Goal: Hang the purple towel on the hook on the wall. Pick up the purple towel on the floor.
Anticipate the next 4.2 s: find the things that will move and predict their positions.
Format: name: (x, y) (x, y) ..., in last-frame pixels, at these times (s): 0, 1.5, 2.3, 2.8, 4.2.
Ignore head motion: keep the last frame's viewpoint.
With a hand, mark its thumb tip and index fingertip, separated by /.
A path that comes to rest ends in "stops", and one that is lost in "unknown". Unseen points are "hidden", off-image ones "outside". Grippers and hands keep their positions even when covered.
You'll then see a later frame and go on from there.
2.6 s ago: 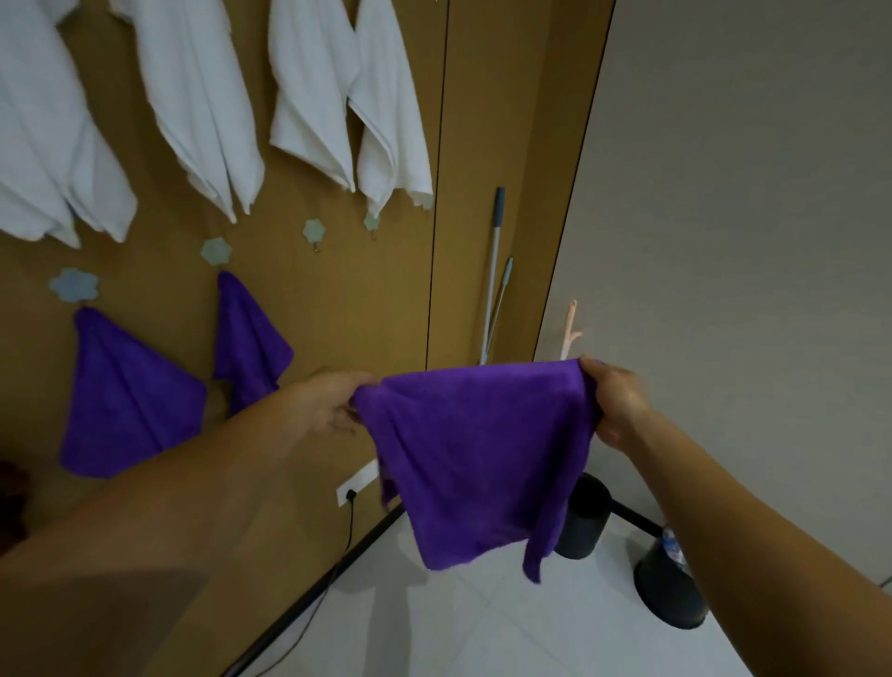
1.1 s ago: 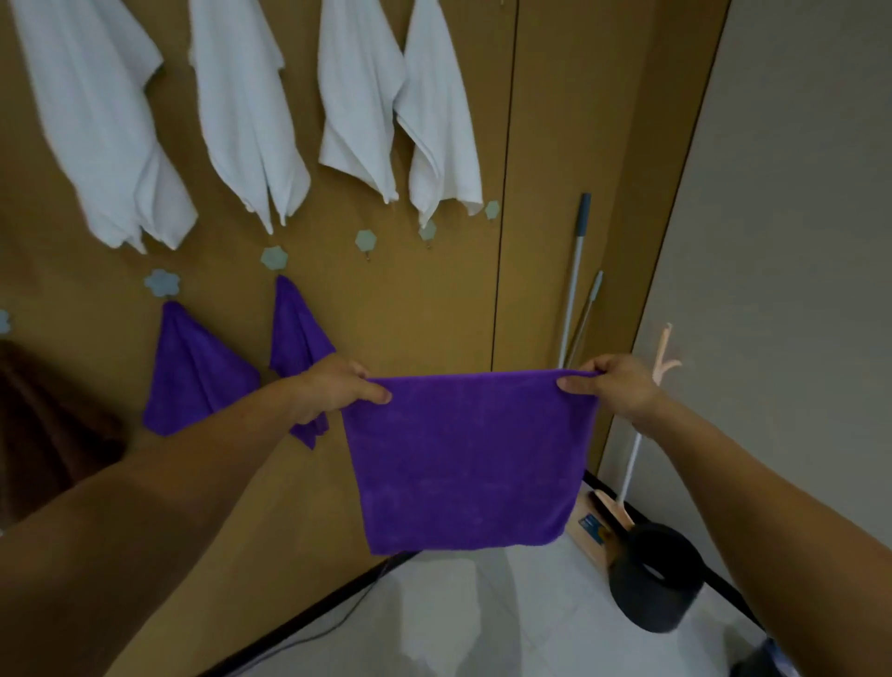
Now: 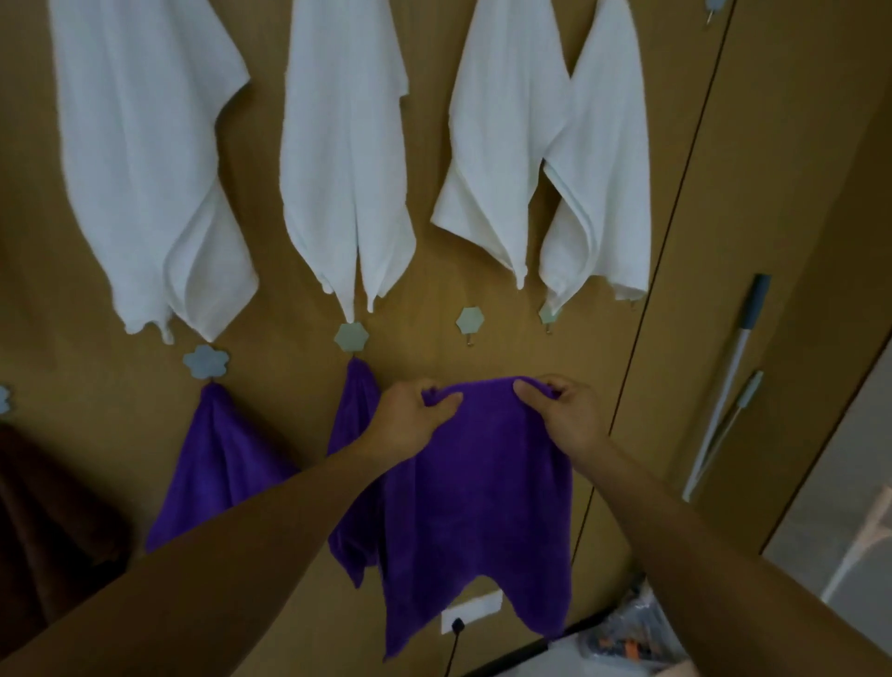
purple towel: (478, 496) (479, 438) (470, 434) stops
left hand: (462, 392)/(458, 406) (477, 393)/(477, 383) (452, 459)/(429, 442) (520, 596)/(506, 531) unknown
right hand: (515, 382)/(518, 397) (483, 386)/(472, 360) (496, 455)/(503, 433) (583, 622)/(612, 580) unknown

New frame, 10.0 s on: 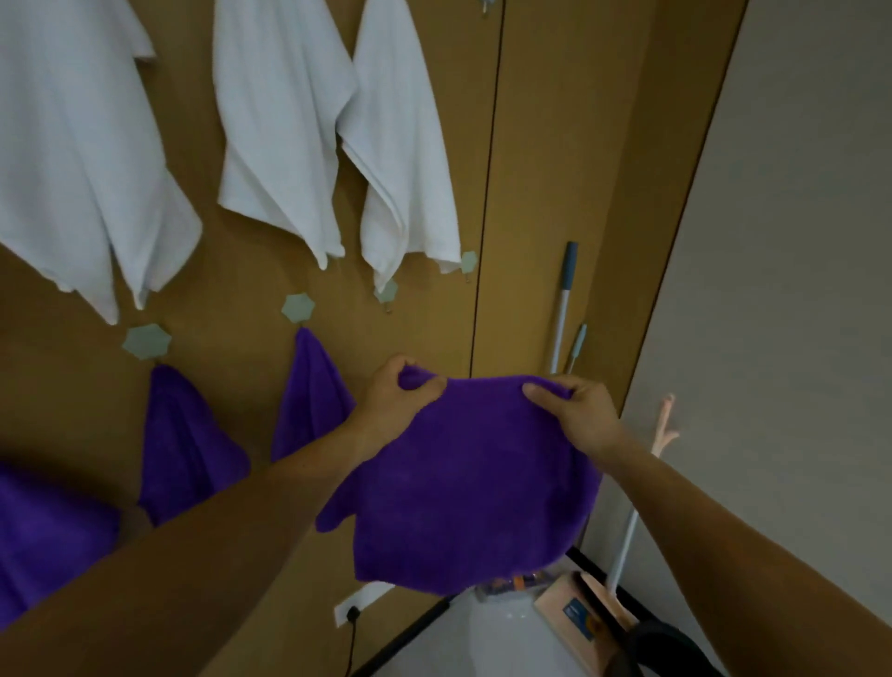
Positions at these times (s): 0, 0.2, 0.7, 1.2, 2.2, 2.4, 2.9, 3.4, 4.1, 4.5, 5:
purple towel: (471, 482) (545, 349) (520, 283) (472, 295) (476, 307) (482, 312) (463, 330) (498, 495) stops
left hand: (444, 376)/(433, 378) (438, 355)/(429, 366) (382, 305)/(375, 317) (367, 327)/(369, 348) (393, 346)/(395, 337) (388, 340)/(399, 341) (385, 380)/(380, 383) (430, 447)/(410, 444) outside outside outside
right hand: (524, 391)/(524, 393) (492, 355)/(493, 365) (423, 302)/(428, 309) (400, 310)/(404, 316) (393, 351)/(387, 339) (395, 352)/(394, 345) (395, 370)/(396, 372) (458, 422)/(472, 407) outside unknown

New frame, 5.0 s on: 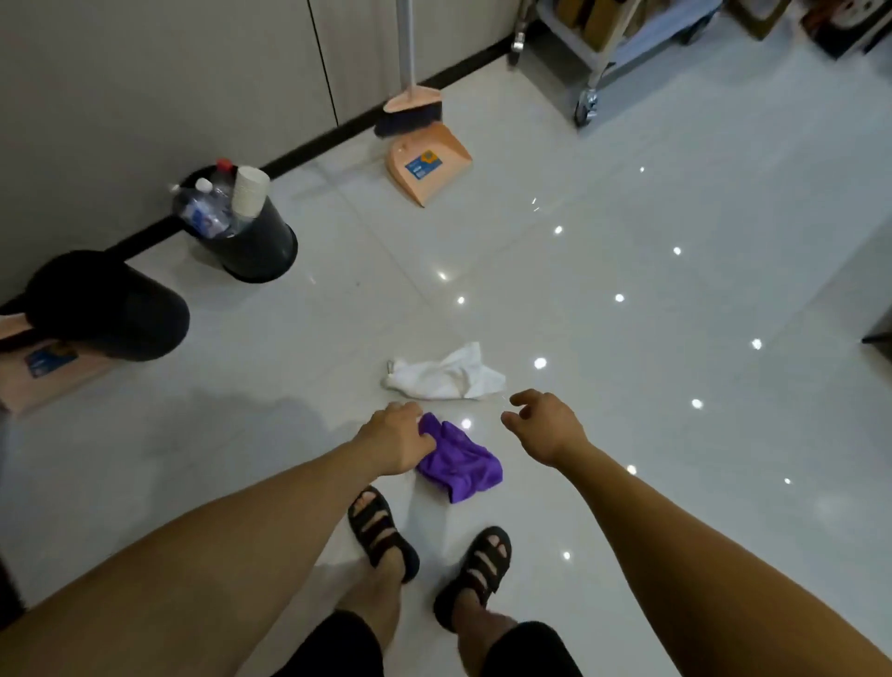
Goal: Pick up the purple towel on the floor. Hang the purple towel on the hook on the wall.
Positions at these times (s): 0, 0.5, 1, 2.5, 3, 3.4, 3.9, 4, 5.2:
purple towel: (459, 459) (458, 458) (456, 457) outside outside outside hidden hidden hidden
left hand: (431, 439)/(418, 415) (449, 435)/(441, 423) (444, 437)/(438, 422) unknown
right hand: (503, 415)/(510, 403) (490, 445)/(490, 442) (476, 436)/(475, 441) outside unknown

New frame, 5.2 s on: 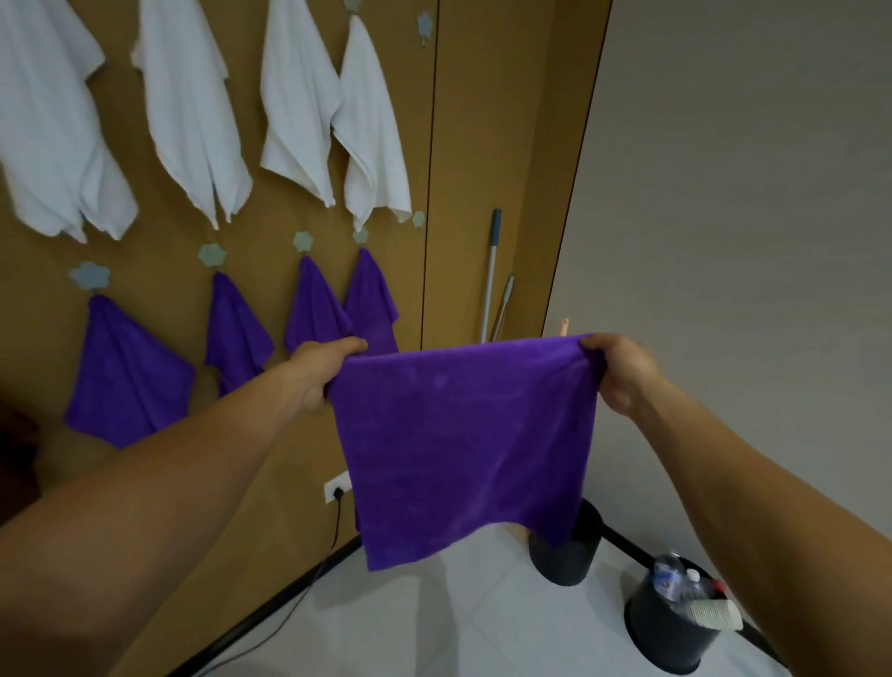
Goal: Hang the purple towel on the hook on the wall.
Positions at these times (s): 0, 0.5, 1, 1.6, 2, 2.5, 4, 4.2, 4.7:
purple towel: (463, 440) (470, 449) (516, 397) (498, 361) (477, 317) (456, 297) (436, 284) (434, 285) (433, 295)
left hand: (371, 343)/(360, 354) (362, 357)/(357, 357) (419, 334)/(423, 328) (424, 303)/(421, 304) (415, 260)/(419, 250) (437, 251)/(436, 259) (423, 250)/(416, 238) (428, 259)/(417, 244) (420, 266)/(416, 264)
right hand: (577, 348)/(575, 344) (576, 345)/(573, 345) (590, 327)/(597, 319) (557, 295)/(566, 295) (497, 278)/(497, 269) (463, 249)/(463, 250) (429, 249)/(420, 238) (427, 257)/(418, 243) (427, 260)/(419, 270)

